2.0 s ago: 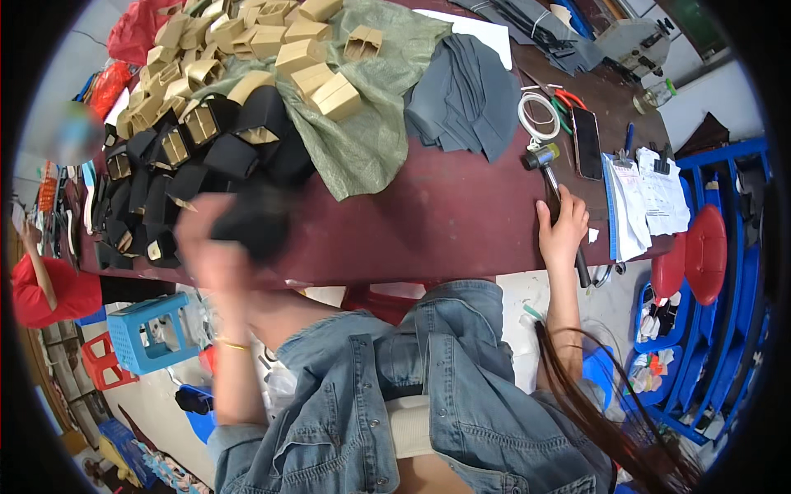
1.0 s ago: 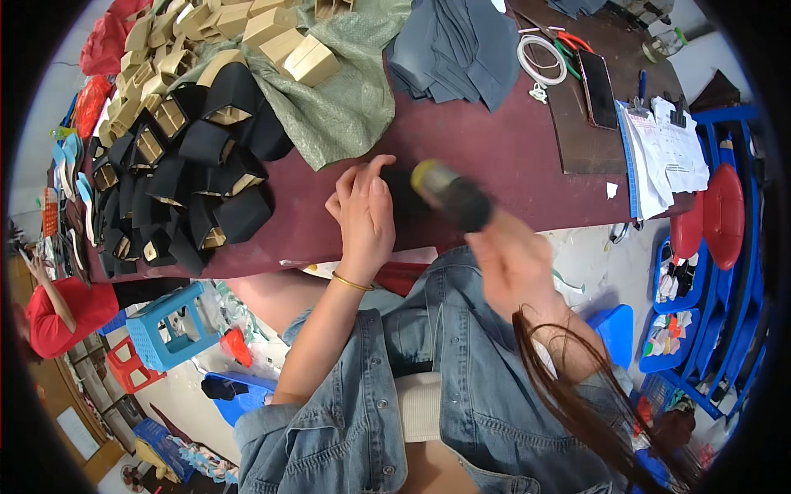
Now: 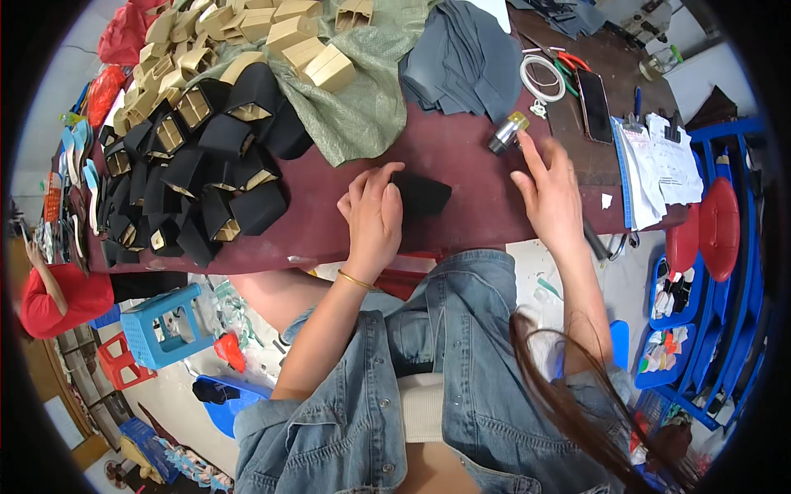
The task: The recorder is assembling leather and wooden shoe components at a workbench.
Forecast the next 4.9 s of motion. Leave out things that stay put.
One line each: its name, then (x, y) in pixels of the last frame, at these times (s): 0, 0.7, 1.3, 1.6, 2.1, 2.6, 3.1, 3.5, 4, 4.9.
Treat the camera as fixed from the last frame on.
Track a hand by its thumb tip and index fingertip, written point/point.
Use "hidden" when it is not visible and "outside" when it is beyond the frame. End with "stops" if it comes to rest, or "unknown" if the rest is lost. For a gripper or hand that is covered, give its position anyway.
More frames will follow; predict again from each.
mallet with black and yellow head: (534, 163) (559, 158) stops
black covered block heel: (420, 196) (407, 213) (121, 165) (114, 152) hidden hidden hidden hidden hidden hidden
curved black leather piece with grey back: hidden hidden hidden (483, 47) (401, 148) (323, 120) (333, 174) (388, 48) (366, 80) (499, 182)
tan block heel: hidden hidden hidden hidden hidden hidden hidden hidden (201, 68) (392, 204)
left hand: (394, 187)/(398, 165) (389, 207)/(386, 179) (115, 171)/(105, 171) (99, 174)/(97, 163) (334, 100)/(394, 91) (271, 90)/(271, 59) (308, 101)/(316, 64) (159, 44)/(151, 43) (191, 67)/(202, 57) (335, 185)/(364, 160)
right hand: (521, 174)/(525, 142) (421, 214)/(422, 179) (444, 161)/(441, 149) (495, 47)/(502, 44) (430, 113)/(411, 112) (403, 133)/(363, 145) (367, 209)/(343, 160) (368, 78)/(363, 71) (343, 96)/(341, 86) (463, 185)/(450, 171)

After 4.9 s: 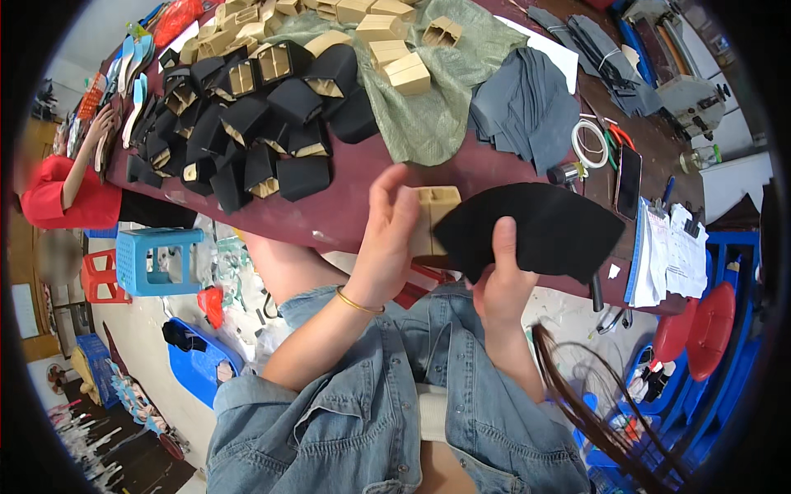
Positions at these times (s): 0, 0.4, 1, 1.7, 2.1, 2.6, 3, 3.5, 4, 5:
curved black leather piece with grey back: (529, 230) (507, 257) (454, 222) (418, 239) (401, 283) (424, 232) (420, 268) (434, 230) (420, 231) (429, 232)
tan block heel: (433, 220) (394, 246) (375, 234) (367, 222) (392, 241) (379, 229) (385, 247) (434, 217) (420, 227) (431, 208)
left hand: (392, 187)/(417, 173) (317, 221)/(390, 208) (403, 233)/(374, 202) (373, 274)/(364, 188) (351, 253)/(396, 182) (419, 267)/(364, 195) (383, 291)/(405, 210) (415, 244)/(415, 200) (402, 240)/(394, 231) (426, 222)/(425, 193)
right hand: (498, 223)/(490, 208) (444, 243)/(450, 236) (481, 234)/(491, 222) (477, 154)/(458, 169) (432, 169)/(419, 193) (428, 176)/(452, 186) (421, 172)/(421, 217) (448, 228)/(456, 219) (422, 234)/(431, 227) (432, 219)/(444, 182)

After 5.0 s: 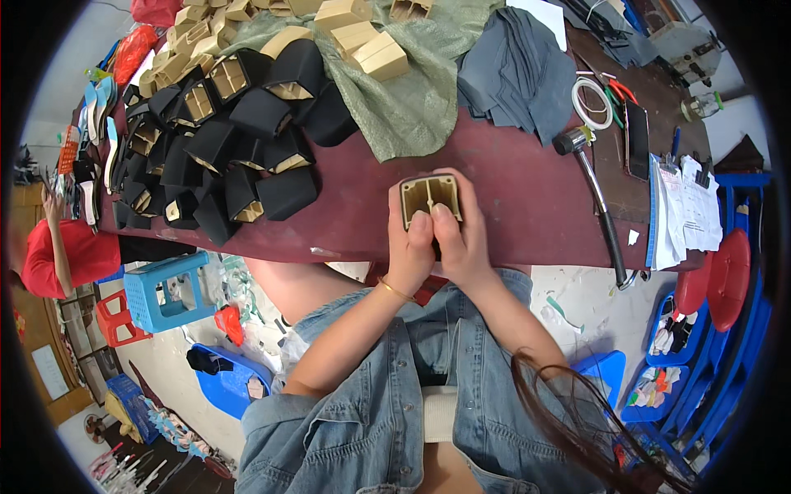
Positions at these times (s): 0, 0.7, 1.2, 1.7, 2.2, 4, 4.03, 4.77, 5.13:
mallet with black and yellow head: (595, 191) (595, 191) (595, 191) (595, 191) (595, 191) (586, 177) (584, 174) (468, 247) (548, 185)
curved black leather piece with grey back: (433, 230) (438, 250) (441, 249) (444, 213) (444, 226) (423, 221) (421, 222) (416, 226) (414, 227)
tan block heel: (430, 203) (433, 222) (437, 219) (449, 210) (443, 199) (423, 221) (421, 222) (416, 226) (412, 228)
left hand: (427, 221)/(421, 185) (406, 203)/(441, 198) (385, 192)/(436, 186) (442, 211)/(433, 172) (431, 196)/(441, 169) (421, 248)/(406, 199) (420, 248)/(404, 200) (421, 243)/(407, 195) (400, 238)/(397, 212)
right hand: (433, 218)/(440, 170) (452, 249)/(432, 181) (421, 262)/(444, 187) (451, 228)/(458, 168) (454, 195)/(445, 159) (589, 201)/(593, 188) (583, 206)/(584, 193) (489, 275)/(482, 239) (543, 216)/(548, 183)

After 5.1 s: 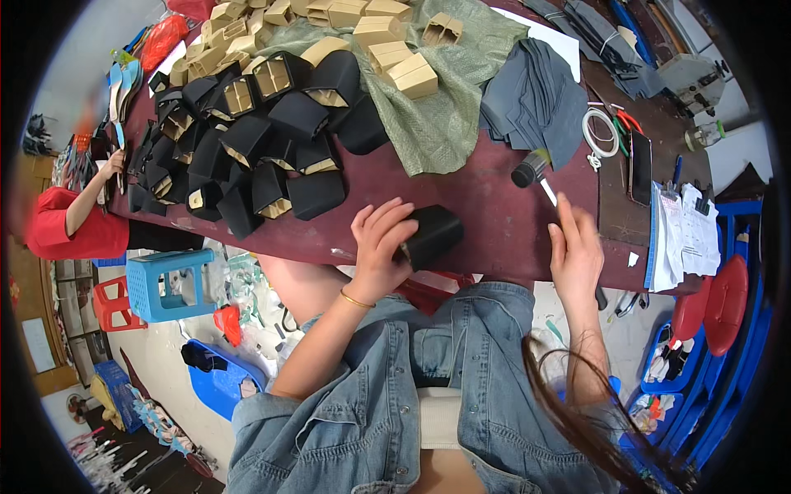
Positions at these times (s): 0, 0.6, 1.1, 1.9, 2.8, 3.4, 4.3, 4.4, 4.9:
mallet with black and yellow head: (554, 201) (564, 199) (579, 208) (585, 216) stops
curved black leather piece with grey back: (430, 235) (246, 114) (186, 112) hidden hidden hidden hidden hidden hidden
tan block heel: (428, 236) (246, 114) (186, 112) hidden hidden hidden hidden hidden hidden
curved black leather piece with grey back: hidden hidden hidden hidden hidden hidden (419, 125) (383, 162) (347, 185)
pile of black covered heels: (250, 140) (250, 140) (250, 140) (228, 155) (230, 144) (253, 139) (224, 132) stops
left hand: (415, 245)/(416, 219) (260, 129)/(206, 117) (199, 113)/(161, 121) (180, 195)/(158, 204) (164, 193)/(155, 189) (160, 207)/(160, 195) (386, 182)/(385, 148) (383, 172)/(404, 147) (321, 202)/(363, 175)
right hand: (548, 231)/(553, 200) (539, 211)/(556, 187) (587, 210)/(589, 199) (335, 246)/(300, 217) (272, 208)/(258, 174) (364, 217)/(349, 200) (453, 163)/(454, 155) (428, 203)/(424, 187) (388, 234)/(383, 180)

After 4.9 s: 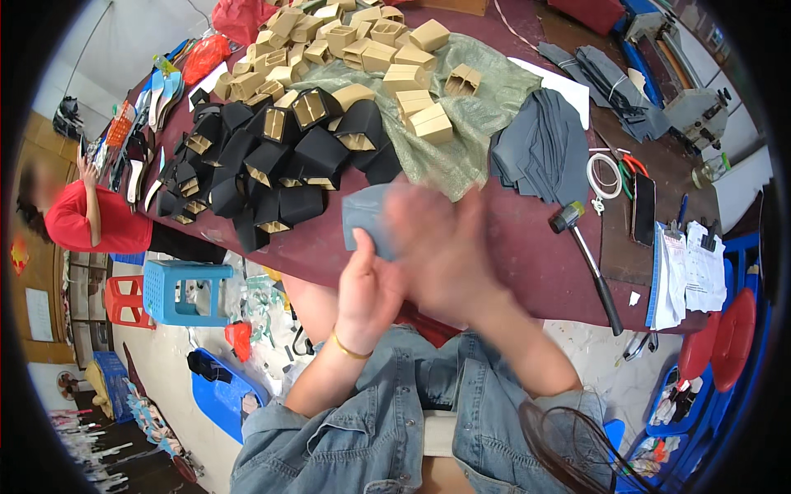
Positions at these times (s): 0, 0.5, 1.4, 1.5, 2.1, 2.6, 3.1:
curved black leather piece with grey back: (373, 217) (348, 198) (520, 149) (509, 152) (502, 149) (506, 238) (499, 249)
tan block heel: (429, 36) (429, 36) (429, 36) (429, 36) (402, 51) (421, 247) (405, 257)
left hand: (350, 230)/(388, 209) (289, 205)/(329, 184) (406, 29)/(421, 34) (429, 24)/(415, 17) (367, 36)/(394, 38) (370, 217)/(418, 211) (342, 235)/(401, 225)
right hand: (406, 263)/(406, 215) (406, 365)/(402, 341) (485, 144)/(481, 126) (485, 143)/(475, 134) (474, 150)/(477, 141) (480, 246)/(476, 229) (456, 256)/(461, 241)

